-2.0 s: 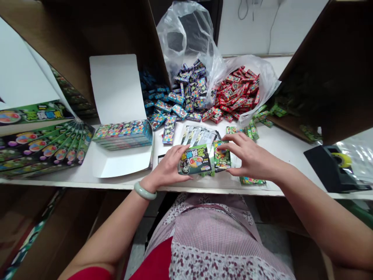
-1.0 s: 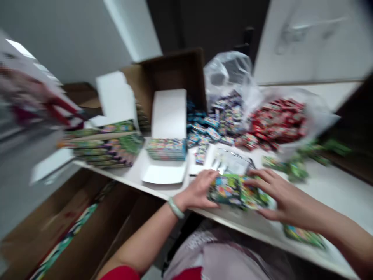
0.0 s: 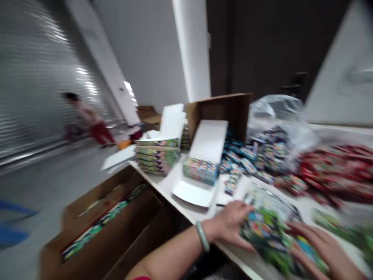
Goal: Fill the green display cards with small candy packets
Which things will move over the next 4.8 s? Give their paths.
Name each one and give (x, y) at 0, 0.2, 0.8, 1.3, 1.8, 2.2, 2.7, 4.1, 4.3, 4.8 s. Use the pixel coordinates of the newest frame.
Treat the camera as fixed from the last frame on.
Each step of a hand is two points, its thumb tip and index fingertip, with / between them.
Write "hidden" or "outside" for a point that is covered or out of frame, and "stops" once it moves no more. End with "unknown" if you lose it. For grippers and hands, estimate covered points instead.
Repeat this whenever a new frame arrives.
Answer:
green and black display card pouch: (262, 229) (260, 222) (255, 212) (253, 203) (257, 215) (265, 224) (263, 223) (249, 203) (247, 203) (257, 218)
red candy packet: hidden hidden (301, 181) (303, 205) (292, 217) (300, 239) hidden hidden hidden hidden
purple candy packet: hidden hidden hidden hidden hidden hidden hidden (283, 212) (287, 212) (289, 228)
left hand: (258, 267)/(258, 213) (253, 243)/(255, 203) (249, 229)/(252, 194) (254, 222)/(251, 190) (253, 234)/(254, 199) (257, 243)/(266, 206) (257, 246)/(261, 205) (249, 222)/(246, 190) (249, 223)/(246, 191) (252, 235)/(256, 199)
right hand: (282, 240)/(277, 223) (286, 229)/(278, 213) (291, 187)/(296, 178) (311, 213)/(304, 204) (293, 232)/(285, 203) (308, 265)/(286, 218) (293, 240)/(284, 217) (288, 207)/(284, 202) (283, 212)/(293, 204) (308, 254)/(283, 214)

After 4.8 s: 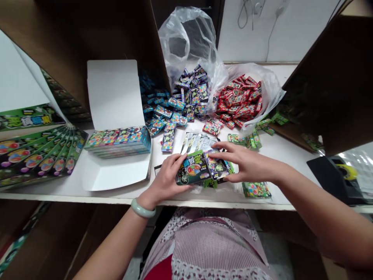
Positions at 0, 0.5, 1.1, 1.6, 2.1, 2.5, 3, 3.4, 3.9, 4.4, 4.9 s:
green and black display card pouch: (193, 169) (195, 169) (183, 165) (171, 155) (184, 164) (199, 173) (199, 171) (212, 200) (212, 205) (212, 208) (210, 212)
blue candy packet: hidden hidden (182, 121) (206, 131) (214, 154) (225, 170) hidden hidden hidden hidden hidden
left hand: (192, 184)/(189, 153) (194, 188)/(189, 156) (186, 188)/(176, 151) (178, 169)/(166, 145) (187, 182)/(180, 151) (196, 192)/(197, 157) (197, 188)/(193, 158) (202, 185)/(192, 159) (202, 174)/(202, 173) (208, 172)/(204, 173) (203, 182)/(204, 185)
right hand: (228, 176)/(211, 156) (214, 177)/(200, 148) (182, 123)/(185, 119) (209, 136)/(208, 131) (215, 163)/(210, 146) (233, 183)/(214, 162) (215, 179)/(213, 162) (222, 173)/(229, 158) (225, 176)/(224, 174) (217, 174)/(221, 174) (222, 189)/(221, 185)

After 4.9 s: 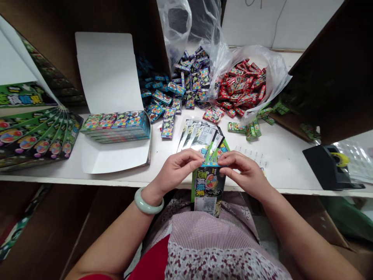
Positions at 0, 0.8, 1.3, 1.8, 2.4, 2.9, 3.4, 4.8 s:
green and black display card pouch: (208, 191) (209, 189) (210, 183) (212, 182) (211, 187) (208, 187) (101, 101) hidden
green and black display card pouch: hidden hidden (203, 145) (203, 145) (203, 145) (203, 145) (203, 145) (200, 152)
left hand: (202, 163)/(203, 166) (203, 169)/(203, 158) (199, 161)/(200, 157) (202, 158)/(201, 155) (208, 161)/(206, 159) (211, 166)/(206, 160) (86, 125)/(82, 103) (190, 143)/(192, 139)
right hand: (221, 171)/(219, 167) (222, 168)/(221, 167) (259, 146)/(254, 143) (271, 158)/(270, 160) (211, 156)/(215, 159) (208, 159)/(211, 158) (209, 147)/(207, 148) (207, 126)/(210, 127)

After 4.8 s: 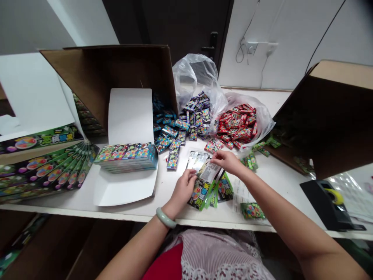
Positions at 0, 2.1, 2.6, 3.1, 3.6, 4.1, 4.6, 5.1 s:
green and black display card pouch: (204, 184) hidden hidden (216, 203) (210, 207) (209, 202) (210, 203) (214, 204)

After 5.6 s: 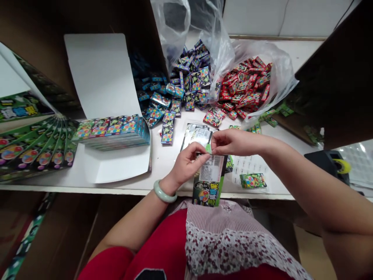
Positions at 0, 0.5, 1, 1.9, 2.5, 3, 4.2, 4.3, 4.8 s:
green and black display card pouch: (209, 180) (208, 180) hidden hidden (201, 149) (206, 150) (203, 152) (199, 151) (189, 151)
green candy packet: hidden hidden (261, 131) (274, 142) (272, 143) (241, 144) (225, 147) hidden hidden
right hand: (213, 154)/(216, 153) (207, 154)/(210, 151) (259, 125)/(258, 123) (278, 146)/(275, 142) (265, 148)/(279, 140) (250, 160)/(244, 136) (225, 164)/(221, 136) (222, 160)/(215, 143) (211, 119)/(213, 115)

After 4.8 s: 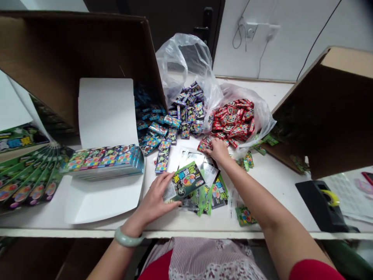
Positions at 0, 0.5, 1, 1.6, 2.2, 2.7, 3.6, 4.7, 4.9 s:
green and black display card pouch: (185, 183) (181, 182) (189, 186) (192, 187) (177, 184) (173, 182) (188, 193) (188, 192) (184, 190)
red candy packet: (206, 145) (213, 169) (219, 182) (212, 180) hidden hidden hidden hidden hidden
purple candy packet: hidden hidden hidden hidden (186, 127) (209, 144) (213, 185) (206, 181) hidden
left hand: (178, 200)/(176, 173) (177, 198)/(174, 173) (181, 205)/(180, 177) (185, 209)/(184, 178) (171, 203)/(166, 175) (170, 199)/(164, 174) (179, 211)/(181, 181) (181, 211)/(180, 181) (181, 209)/(178, 180)
right hand: (206, 148)/(208, 144) (218, 181)/(210, 161) (224, 198)/(210, 171) (213, 200)/(208, 173) (184, 134)/(183, 124) (209, 151)/(207, 148) (220, 194)/(204, 179) (209, 195)/(202, 174) (205, 188)/(201, 178)

